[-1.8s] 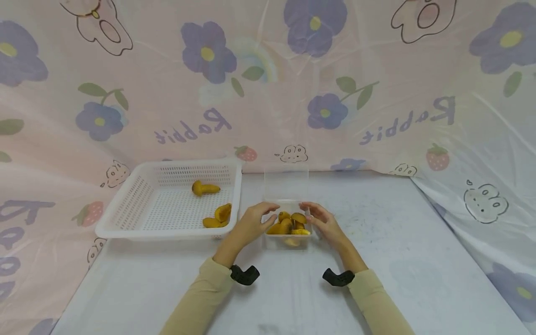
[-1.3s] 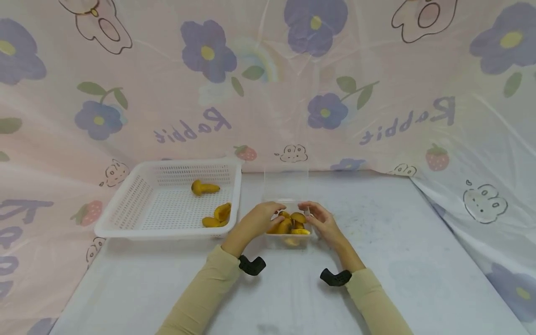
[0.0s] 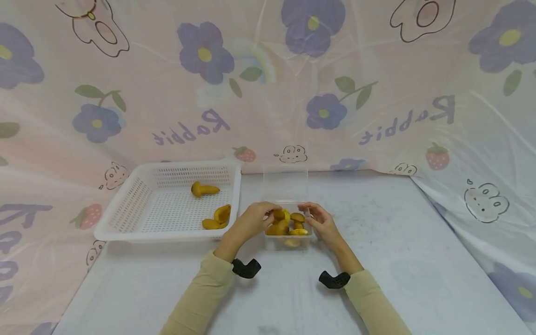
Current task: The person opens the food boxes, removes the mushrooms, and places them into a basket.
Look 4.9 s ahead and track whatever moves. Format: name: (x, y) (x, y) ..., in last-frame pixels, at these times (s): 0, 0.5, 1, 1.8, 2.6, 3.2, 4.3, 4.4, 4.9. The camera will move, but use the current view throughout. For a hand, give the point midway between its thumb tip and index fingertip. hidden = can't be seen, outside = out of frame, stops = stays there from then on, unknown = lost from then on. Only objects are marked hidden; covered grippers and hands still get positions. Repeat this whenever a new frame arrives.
yellow-brown mushroom: (281, 215) (281, 215) (280, 213) (268, 199) (237, 188) (217, 184) (178, 215) stops
left hand: (281, 214) (278, 214) (277, 212) (262, 200) (230, 191) (211, 189) (216, 198) (221, 199) (243, 205)

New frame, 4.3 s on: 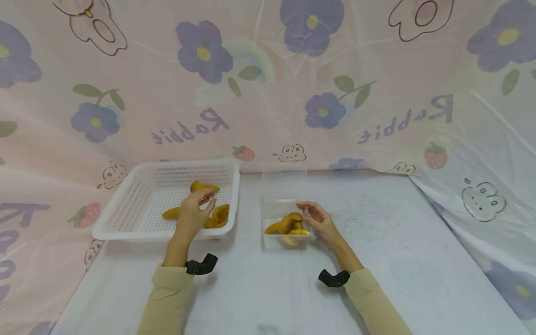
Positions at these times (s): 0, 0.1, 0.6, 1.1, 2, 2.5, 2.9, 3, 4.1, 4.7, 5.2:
yellow-brown mushroom: (281, 225) (281, 225) (281, 225) (281, 225) (281, 225) (284, 223) (284, 223) (284, 223) (286, 217) (282, 210) (270, 203)
left hand: (215, 197) (220, 198) (242, 204) (267, 212) (290, 219) (292, 224) (291, 226) (291, 226) (292, 219) (288, 211) (276, 204)

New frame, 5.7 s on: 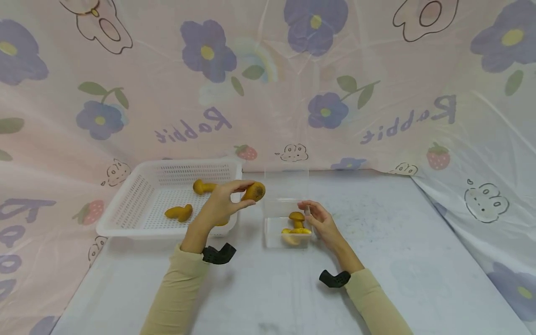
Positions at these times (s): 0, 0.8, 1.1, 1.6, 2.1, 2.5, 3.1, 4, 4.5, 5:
yellow-brown mushroom: (253, 193) (221, 183) (212, 179) (205, 181) (218, 195) stops
left hand: (255, 195) (225, 185) (216, 181) (208, 181) (207, 183) (218, 183) (237, 188) (282, 215) (295, 224) (301, 227)

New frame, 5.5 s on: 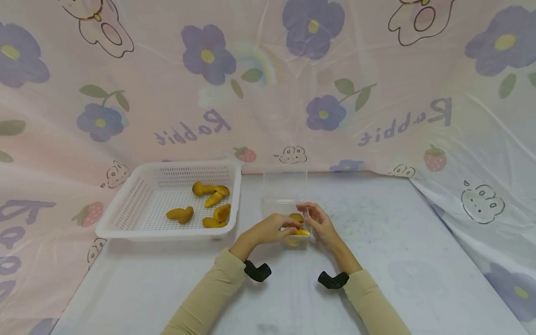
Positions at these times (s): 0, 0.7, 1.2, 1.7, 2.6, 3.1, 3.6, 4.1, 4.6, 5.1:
yellow mushroom with wide cap: (298, 234) (299, 234) (299, 233) (298, 232) (293, 224) (289, 223) (288, 219) (281, 209) (265, 199) (240, 186)
left hand: (302, 231) (302, 233) (302, 233) (301, 232) (299, 223) (297, 222) (296, 216) (290, 207) (272, 195) (245, 181)

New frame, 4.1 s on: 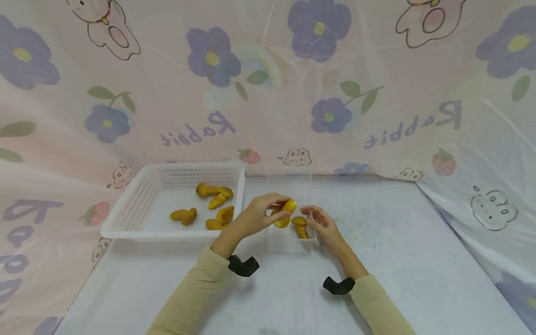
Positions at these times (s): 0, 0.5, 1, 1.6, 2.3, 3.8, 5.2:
yellow mushroom with wide cap: (285, 212) (269, 201) (244, 188) (216, 179) (195, 176) (189, 196) (189, 196)
left hand: (293, 210) (275, 198) (248, 183) (220, 175) (199, 169) (195, 182) (291, 226)

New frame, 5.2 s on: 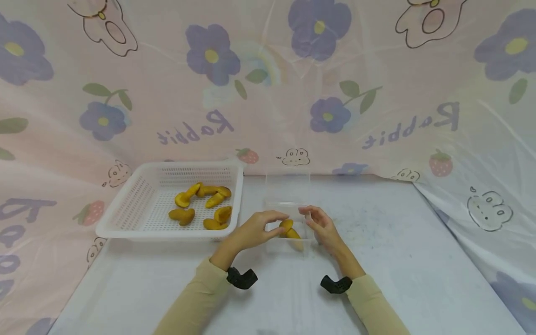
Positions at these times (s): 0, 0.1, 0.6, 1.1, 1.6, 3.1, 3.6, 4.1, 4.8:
yellow mushroom with brown cap: (291, 233) (291, 233) (291, 233) (293, 231) (292, 232) (293, 230) (291, 224) (284, 214) (265, 210)
left hand: (289, 226) (290, 225) (299, 220) (298, 225) (293, 227) (294, 225) (289, 218) (281, 209) (259, 204)

